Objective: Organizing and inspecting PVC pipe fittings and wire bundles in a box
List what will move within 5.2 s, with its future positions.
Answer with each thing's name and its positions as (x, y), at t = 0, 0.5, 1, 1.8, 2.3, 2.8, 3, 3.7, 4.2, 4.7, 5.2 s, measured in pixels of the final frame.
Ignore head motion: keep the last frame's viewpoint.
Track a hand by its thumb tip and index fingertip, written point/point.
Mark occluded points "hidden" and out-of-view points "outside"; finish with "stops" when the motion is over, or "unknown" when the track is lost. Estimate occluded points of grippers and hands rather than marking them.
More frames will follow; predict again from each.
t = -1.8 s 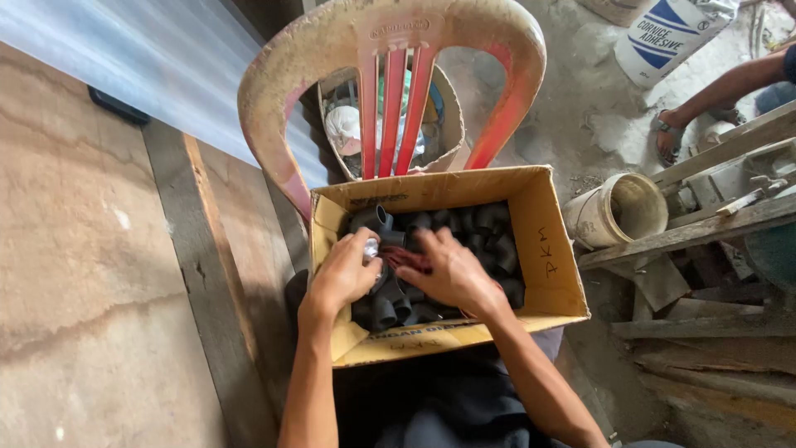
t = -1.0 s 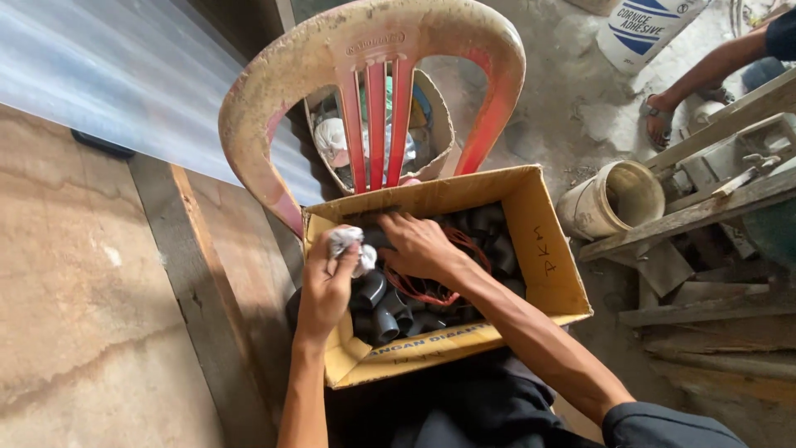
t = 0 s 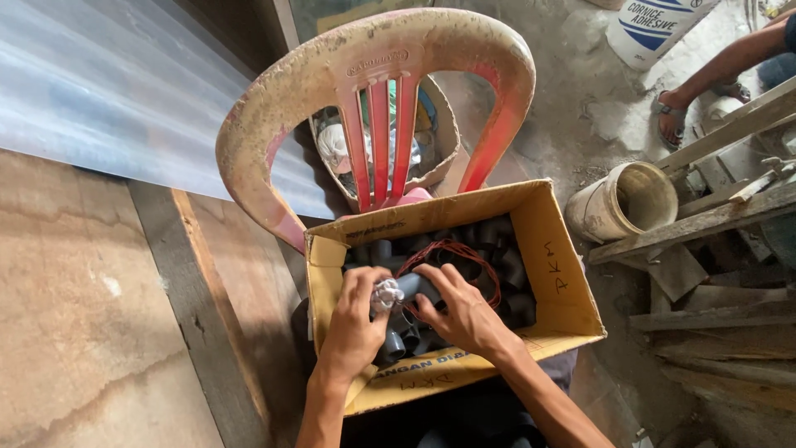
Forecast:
crumpled white cloth: (386, 295) (379, 300) (401, 301) (382, 300) (386, 289) (411, 304) (418, 314) (401, 280) (404, 292) (407, 304) (396, 318)
grey PVC elbow fitting: (414, 287) (411, 292) (426, 304) (418, 309) (440, 273) (416, 277) (416, 283) (418, 311) (408, 343) (422, 326) (412, 331)
left hand: (388, 305)/(389, 276) (387, 312)/(382, 312) (386, 299)/(391, 278) (400, 313)/(388, 350) (394, 297)/(378, 322) (414, 311)/(402, 318) (398, 325)/(402, 324) (392, 294)/(400, 269) (403, 305)/(379, 345) (436, 334)/(416, 285) (435, 339)/(407, 331)
right hand: (417, 300)/(414, 270) (416, 306)/(410, 270) (435, 298)/(426, 297) (437, 312)/(410, 291) (429, 288)/(432, 271) (427, 278)/(421, 270) (427, 282)/(423, 275) (402, 330)/(418, 294) (398, 375)/(410, 330) (417, 295)/(425, 297) (412, 306)/(434, 288)

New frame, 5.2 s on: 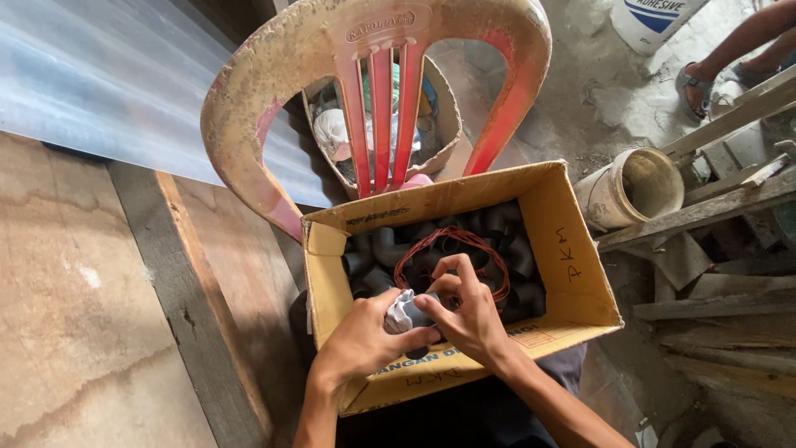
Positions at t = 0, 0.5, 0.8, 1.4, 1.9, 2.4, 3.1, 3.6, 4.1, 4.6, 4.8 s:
crumpled white cloth: (399, 312) (384, 293) (391, 277) (423, 291) (410, 278) (364, 259) (412, 277) (381, 287) (396, 304) (405, 311) (398, 305)
grey PVC elbow fitting: (417, 326) (410, 284) (410, 270) (424, 269) (423, 304) (423, 272) (431, 304) (419, 282) (435, 313) (438, 333) (430, 322)
left hand: (442, 335)/(410, 325) (422, 303)/(413, 270) (416, 290)/(398, 248) (403, 311)/(424, 282) (410, 292)/(414, 272) (359, 274)/(365, 267) (402, 288)/(403, 271) (394, 301)/(386, 317) (406, 311)/(416, 298) (410, 327)/(429, 310) (402, 314)/(417, 310)
right hand: (416, 299)/(439, 280) (426, 296)/(418, 275) (416, 289)/(410, 265) (432, 300)/(430, 257) (407, 311)/(410, 277) (413, 291)/(424, 255) (423, 314)/(428, 304) (428, 299)/(424, 271) (425, 320)/(427, 315) (438, 312)/(447, 332) (431, 307)/(434, 316)

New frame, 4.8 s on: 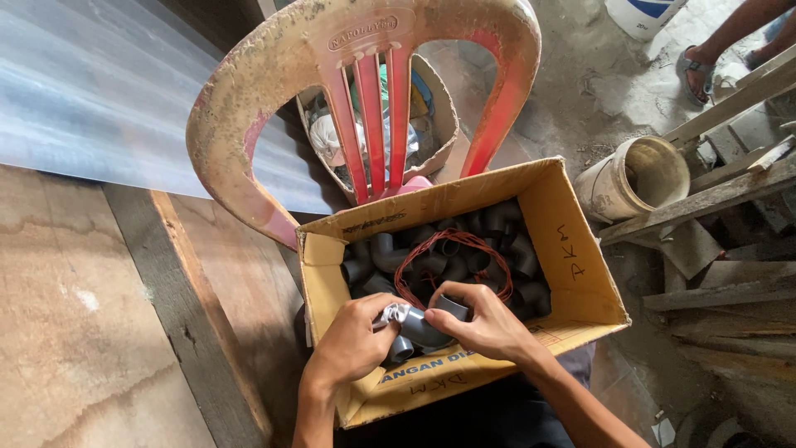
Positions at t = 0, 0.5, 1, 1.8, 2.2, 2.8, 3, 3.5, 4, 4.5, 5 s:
crumpled white cloth: (391, 315) (377, 302) (384, 300) (371, 251) stops
grey PVC elbow fitting: (429, 327) (414, 296) (414, 305) (473, 251) (486, 221) (465, 248) (459, 256) (460, 259) (421, 272) (399, 275) (398, 267)
red wire bundle: (454, 265) (454, 265) (454, 265) (454, 265) (457, 268) (441, 270) (423, 260) (418, 260) (447, 313) (449, 271) (458, 242)
left hand: (400, 320)/(415, 315) (383, 309)/(398, 285) (387, 312)/(403, 280) (441, 320)/(440, 303) (464, 313)/(455, 318) (383, 256)/(399, 251) (366, 249)/(377, 243) (374, 257)/(385, 253) (397, 273)/(411, 270) (394, 272)/(395, 310) (396, 267)/(393, 273)
right hand: (429, 313)/(433, 321) (418, 326)/(413, 299) (416, 324)/(418, 295) (474, 271)/(486, 239) (484, 237)/(496, 212) (471, 267)/(470, 231) (468, 270)/(465, 236) (469, 271)/(469, 238) (423, 281)/(408, 254) (411, 295)/(429, 291) (559, 188)/(518, 193)

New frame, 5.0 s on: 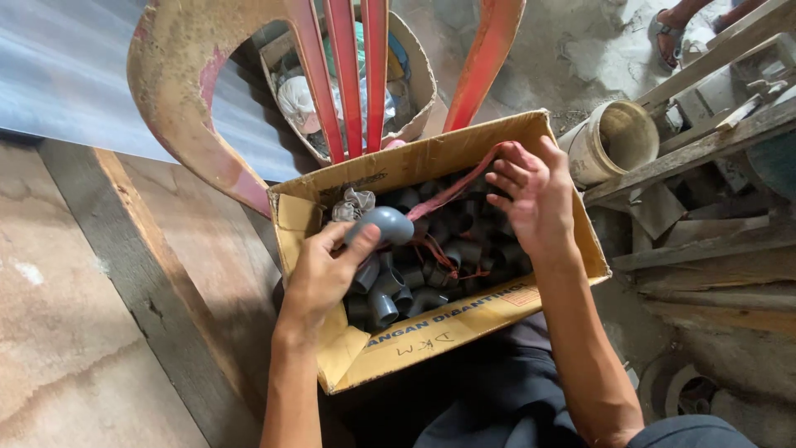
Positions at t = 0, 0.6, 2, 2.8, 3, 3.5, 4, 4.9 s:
crumpled white cloth: (353, 207) (353, 207) (353, 207) (353, 207) (355, 209) (344, 219) (322, 221) (375, 215)
grey PVC elbow fitting: (383, 227) (382, 222) (387, 258) (419, 275) (427, 280) (447, 291) stops
red wire bundle: (445, 199) (415, 234) (438, 215) (451, 212) (427, 234) (407, 305) stops
left hand: (382, 226)/(379, 233) (387, 244)/(389, 241) (399, 280)/(394, 244) (396, 275)/(402, 250) (363, 248)/(367, 226) (351, 218)/(333, 232) (325, 213)/(310, 202) (370, 233)/(375, 218)
right hand: (548, 139)/(505, 149) (438, 196)/(418, 228) (390, 245)/(397, 252) (401, 272)/(409, 292) (390, 323)/(401, 318) (381, 262)/(387, 243) (372, 248)/(352, 218) (396, 208)/(377, 202)

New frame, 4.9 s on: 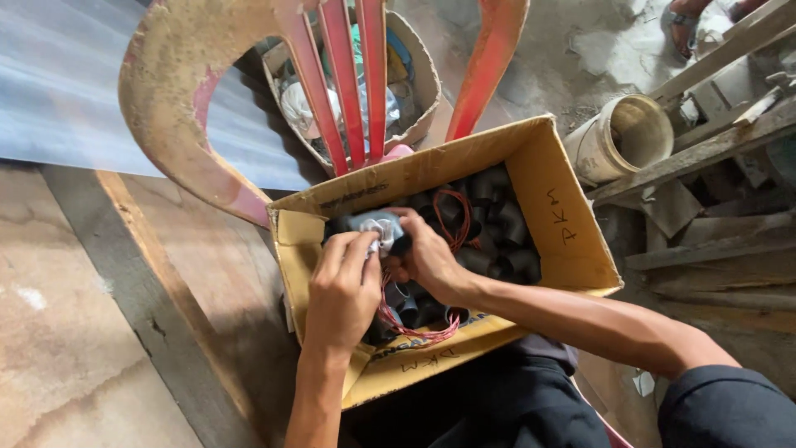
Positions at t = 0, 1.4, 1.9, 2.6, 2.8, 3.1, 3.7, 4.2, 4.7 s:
crumpled white cloth: (377, 233) (360, 245) (353, 246) (348, 272) (359, 286) (352, 265) (381, 243) (355, 239) (335, 214)
grey PVC elbow fitting: (379, 228) (366, 227) (382, 268) (386, 284) (374, 321) (371, 299) (389, 226) (384, 257) (363, 222)
left hand: (373, 248)/(378, 233) (371, 247)/(372, 234) (356, 233)/(352, 224) (353, 238)/(361, 247) (379, 260)/(387, 270) (349, 234)/(369, 248) (396, 257)/(403, 232) (365, 235)/(366, 229) (338, 223)/(357, 229)
right hand: (401, 219)/(381, 212) (383, 224)/(373, 224) (370, 270)/(362, 254) (382, 297)/(366, 259) (393, 337)/(387, 310) (386, 316)/(382, 289) (389, 212)/(383, 234) (376, 280)/(372, 217) (356, 222)/(367, 196)

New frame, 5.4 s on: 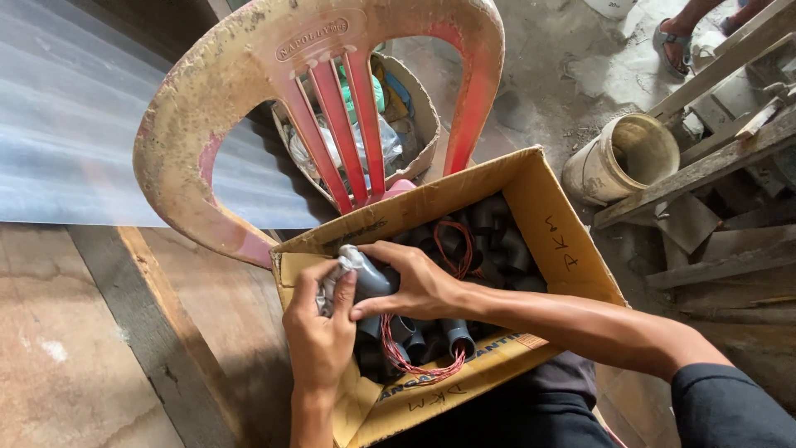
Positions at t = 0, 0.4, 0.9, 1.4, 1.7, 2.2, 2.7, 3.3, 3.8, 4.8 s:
crumpled white cloth: (337, 276) (340, 283) (358, 291) (357, 304) (348, 286) (361, 289) (344, 315) (369, 280) (358, 287) (336, 302)
grey PVC elbow fitting: (371, 279) (376, 282) (374, 260) (382, 268) (386, 268) (404, 286) (374, 289) (390, 248) (389, 271) (375, 267)
left hand: (351, 278)/(340, 265) (357, 278)/(347, 275) (374, 286)/(362, 275) (366, 293)/(357, 298) (358, 287)/(354, 267) (366, 284)/(368, 280) (346, 299)/(355, 309) (373, 285)/(369, 272) (353, 281)/(356, 269) (344, 286)/(348, 281)
right hand: (359, 319)/(351, 253) (374, 314)/(355, 250) (369, 250)/(377, 271) (379, 236)/(367, 256) (376, 240)/(361, 257) (373, 265)/(398, 297) (379, 310)/(363, 267) (390, 216)/(374, 238) (381, 249)/(400, 294) (415, 248)/(352, 246)

